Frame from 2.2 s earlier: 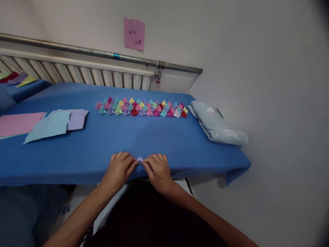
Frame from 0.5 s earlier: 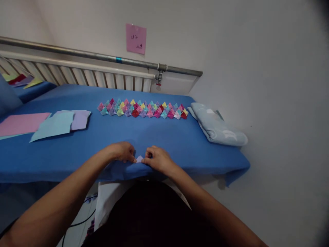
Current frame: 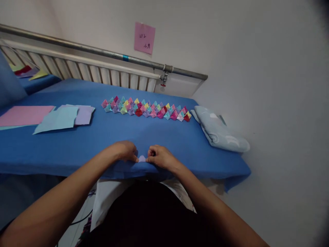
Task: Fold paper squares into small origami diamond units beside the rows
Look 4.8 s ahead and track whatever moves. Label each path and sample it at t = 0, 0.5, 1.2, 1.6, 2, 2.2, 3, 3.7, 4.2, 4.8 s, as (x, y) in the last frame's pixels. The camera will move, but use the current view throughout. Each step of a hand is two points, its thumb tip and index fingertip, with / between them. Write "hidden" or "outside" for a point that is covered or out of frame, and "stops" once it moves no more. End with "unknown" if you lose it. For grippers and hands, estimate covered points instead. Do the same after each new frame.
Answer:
small purple origami boat: (142, 158) (140, 159) (142, 158) (141, 159) (142, 157) (142, 160) (143, 148) (144, 122) stops
left hand: (137, 161)/(131, 162) (138, 161)/(132, 163) (137, 161)/(132, 163) (136, 160)/(130, 161) (140, 161)/(132, 160) (138, 162)/(130, 161) (140, 150)/(140, 150) (142, 119)/(142, 122) (143, 121)/(144, 122) (143, 120)/(144, 122)
right hand: (147, 160)/(149, 159) (141, 159)/(148, 159) (145, 160)/(148, 159) (144, 160)/(148, 159) (145, 159)/(149, 159) (146, 160)/(149, 159) (147, 149)/(147, 150) (150, 122)/(147, 119) (147, 121)/(145, 121) (147, 123)/(145, 122)

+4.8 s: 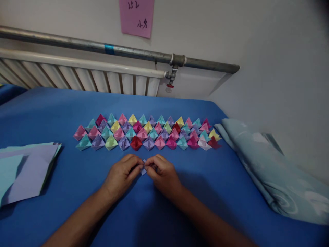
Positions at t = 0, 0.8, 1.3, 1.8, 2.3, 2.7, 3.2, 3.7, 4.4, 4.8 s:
small purple origami boat: (144, 168) (143, 167) (143, 166) (143, 167) (140, 171) (140, 172) (140, 172) (141, 174) (142, 173) (141, 178)
left hand: (142, 165)/(144, 167) (132, 164)/(132, 168) (144, 168)/(142, 161) (138, 167)/(140, 163) (134, 168)/(140, 159) (136, 169)/(141, 159) (136, 167)/(139, 170) (136, 167)/(137, 171) (137, 164)/(145, 159) (138, 170)/(142, 168)
right hand: (149, 166)/(145, 167) (157, 167)/(154, 171) (155, 169)/(151, 172) (153, 171)/(150, 174) (145, 171)/(147, 171) (146, 168)/(143, 170) (144, 166)/(143, 170) (144, 165)/(143, 169) (148, 177)/(141, 178) (150, 174)/(144, 179)

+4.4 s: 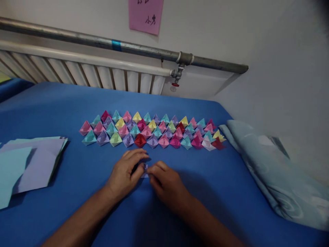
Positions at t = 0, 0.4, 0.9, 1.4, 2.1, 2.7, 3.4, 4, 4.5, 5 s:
left hand: (142, 162)/(149, 157) (142, 167)/(146, 166) (141, 169)/(144, 171) (143, 166)/(146, 165) (141, 166)/(144, 168) (142, 166)/(143, 168) (142, 168)/(144, 167) (135, 163)/(137, 162) (133, 163)/(133, 160) (133, 163)/(132, 160)
right hand: (152, 175)/(145, 175) (154, 172)/(148, 177) (153, 170)/(147, 168) (152, 169)/(145, 154) (149, 167)/(144, 165) (150, 168)/(147, 163) (151, 169)/(147, 162) (162, 163)/(162, 165) (134, 192)/(135, 179) (137, 188)/(139, 183)

